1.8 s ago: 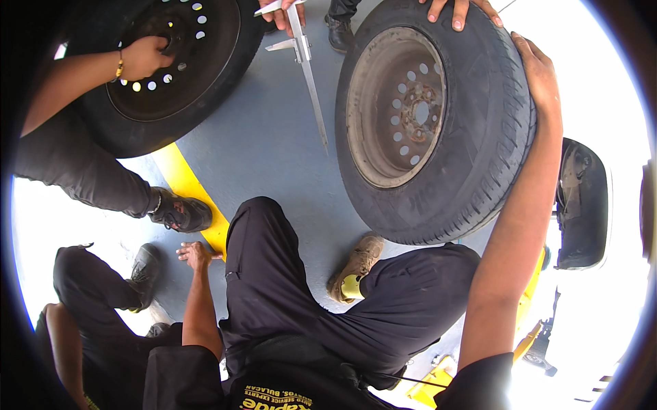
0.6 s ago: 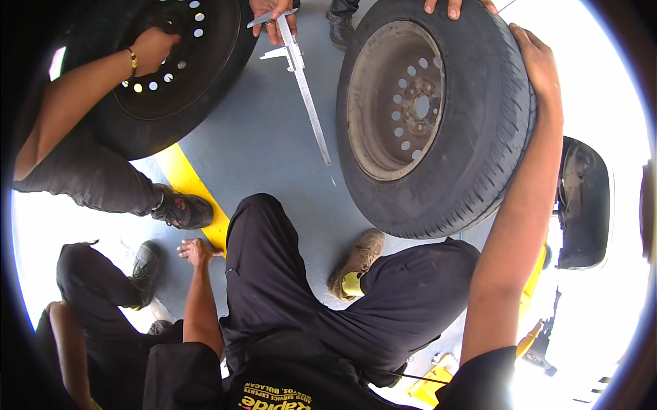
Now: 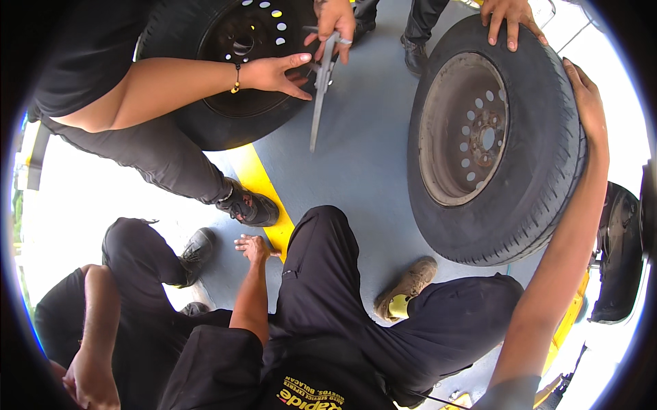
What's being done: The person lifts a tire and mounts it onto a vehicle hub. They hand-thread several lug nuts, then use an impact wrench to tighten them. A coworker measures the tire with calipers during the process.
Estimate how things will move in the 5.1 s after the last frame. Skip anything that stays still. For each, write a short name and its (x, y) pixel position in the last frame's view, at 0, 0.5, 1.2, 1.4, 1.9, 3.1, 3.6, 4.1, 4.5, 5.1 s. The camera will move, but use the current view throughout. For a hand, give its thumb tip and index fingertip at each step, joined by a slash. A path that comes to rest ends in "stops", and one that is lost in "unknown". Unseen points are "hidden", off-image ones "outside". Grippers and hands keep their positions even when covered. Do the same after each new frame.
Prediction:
tire with rusty gray rim: (495, 138) (492, 127) (484, 107) (478, 105) (563, 88) (563, 88) (563, 88) (563, 88) (563, 88) hidden
tire with black steel rim: (234, 56) (234, 56) (234, 56) (234, 56) (234, 56) (274, 111) (374, 142) (466, 185) (465, 186) (517, 218)
red and silver impact wrench: hidden hidden hidden hidden (496, 342) (478, 326) (512, 341) stops
left hand: (277, 255)/(238, 235) (273, 252)/(235, 233) (268, 252)/(229, 233) (263, 250)/(240, 231) (268, 247)/(243, 225) (367, 146)/(261, 132) (502, 208)/(504, 158) (517, 276)/(523, 270) (483, 259)/(483, 227) (539, 271)/(542, 232)
right hand: (566, 63)/(565, 64) (574, 90)/(572, 87) (557, 106)/(565, 95) (528, 105)/(536, 80) (478, 303)/(480, 297) (506, 308)/(503, 308) (534, 264)/(533, 260) (575, 204)/(572, 173) (583, 221)/(576, 199) (587, 264)/(594, 247)

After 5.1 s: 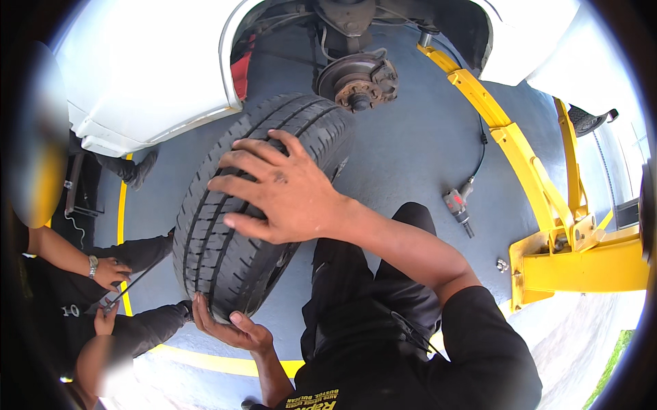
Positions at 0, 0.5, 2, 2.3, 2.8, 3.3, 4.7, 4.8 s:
tire with black steel rim: (262, 205) (297, 208) (357, 207) (358, 207) (350, 186) (350, 159) (345, 170) (346, 170)
left hand: (226, 316)/(196, 295) (232, 310)/(207, 291) (314, 211)/(290, 186) (305, 206)/(291, 189) (269, 191)/(268, 180) (271, 176)/(269, 167) (273, 185)/(273, 178) (273, 185)/(273, 178)
right hand: (234, 219)/(223, 184) (338, 163)/(323, 136) (469, 143)/(464, 135) (472, 138)/(465, 131) (473, 143)/(465, 141) (467, 139)/(465, 144) (468, 144)/(465, 151) (468, 144)/(465, 151)

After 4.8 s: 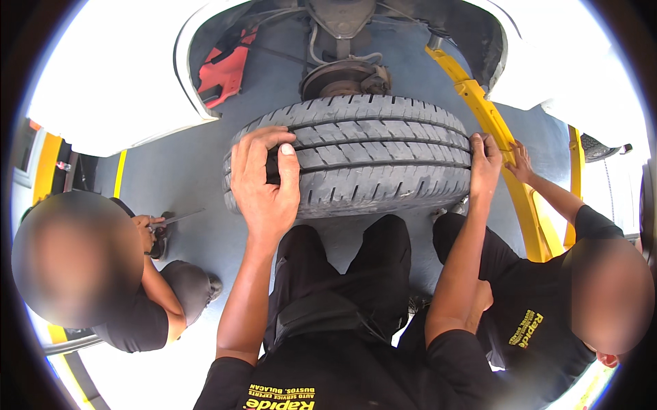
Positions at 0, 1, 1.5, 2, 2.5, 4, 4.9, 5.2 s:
tire with black steel rim: (351, 156) (352, 152) (356, 157) (364, 155) (346, 159) (364, 170) (356, 104) (356, 103)
left hand: (287, 146)/(288, 139) (288, 140)/(288, 135) (314, 86)/(304, 77) (287, 94)/(277, 73) (246, 249)/(233, 227) (260, 238)/(245, 217) (237, 91)/(242, 81) (243, 78)/(249, 71)
right hand: (476, 134)/(473, 142) (477, 135)/(474, 140) (477, 106)/(468, 108) (470, 132)/(466, 123) (465, 117)/(454, 104) (480, 146)/(474, 136) (459, 70)/(451, 64) (461, 67)/(452, 61)

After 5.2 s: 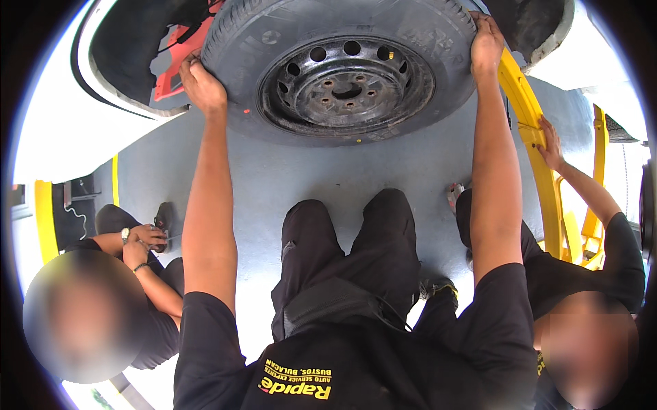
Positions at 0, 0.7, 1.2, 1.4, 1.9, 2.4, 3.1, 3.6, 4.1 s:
tire with black steel rim: (342, 70) (343, 66) (353, 70) (358, 71) (353, 76) (337, 74) (340, 71) (336, 68) (329, 48)
left hand: (193, 62)/(203, 51) (260, 87)/(262, 104) (303, 105)/(299, 111) (306, 107)/(303, 112) (304, 103)/(311, 112) (299, 89)/(297, 100) (300, 79)/(283, 89) (298, 81)/(291, 86) (292, 74)/(284, 79)
right hand: (482, 22)/(469, 14) (441, 63)/(468, 51) (384, 83)/(419, 75) (386, 87)/(424, 83) (380, 82)/(413, 88) (375, 79)/(400, 86) (373, 79)/(391, 89) (368, 78)/(391, 86) (379, 82)/(394, 83)

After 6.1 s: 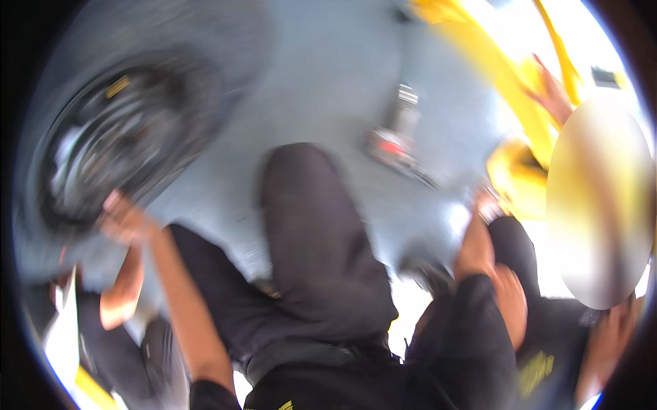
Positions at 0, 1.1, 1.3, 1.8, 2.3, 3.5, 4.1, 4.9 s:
tire with black steel rim: (133, 128) (123, 109) (128, 82) stops
handful of chrome lug nuts: hidden (451, 209) hidden hidden hidden (166, 170) (196, 169) (202, 163)
single chrome lug nut: hidden hidden hidden hidden hidden hidden (151, 148) (152, 100)
left hand: (115, 197)/(110, 195) (124, 183)/(117, 181) (130, 175)/(129, 171) (179, 151)/(188, 142) (219, 141)/(219, 134) (154, 160)/(169, 142) (174, 158)/(183, 153) (186, 148)/(194, 150)
right hand: (506, 138)/(532, 132) (530, 88)/(532, 52) (549, 91)/(547, 53) (231, 188)/(219, 141) (253, 154)/(252, 132) (163, 172)/(162, 161) (145, 156)/(147, 143) (151, 110)/(160, 98)

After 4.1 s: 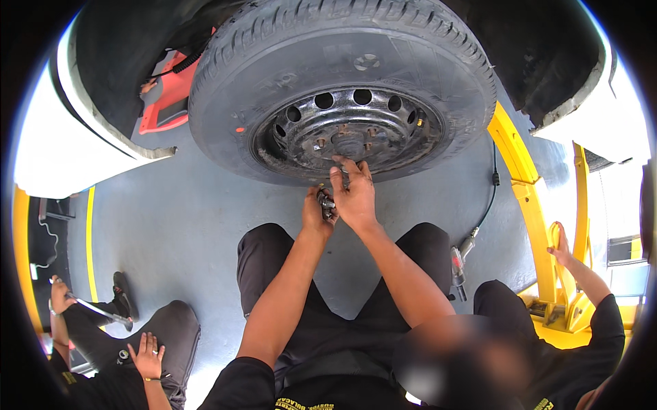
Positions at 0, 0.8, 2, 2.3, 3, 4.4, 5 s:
handful of chrome lug nuts: (326, 205) (336, 204) (334, 202) (332, 202) (312, 199) (324, 198) (329, 186)
single chrome lug nut: (340, 167) (374, 143) stops
left hand: (314, 183)/(326, 186) (332, 185)/(336, 191) (330, 183)/(333, 187) (329, 182)/(333, 186) (306, 174)/(313, 183) (313, 178)/(324, 185) (324, 162)/(333, 155)
right hand: (333, 167)/(336, 160) (370, 147)/(379, 146) (387, 145)/(388, 153) (363, 144)/(363, 162) (374, 131)/(368, 149) (380, 136)/(382, 149) (383, 133)/(367, 152)

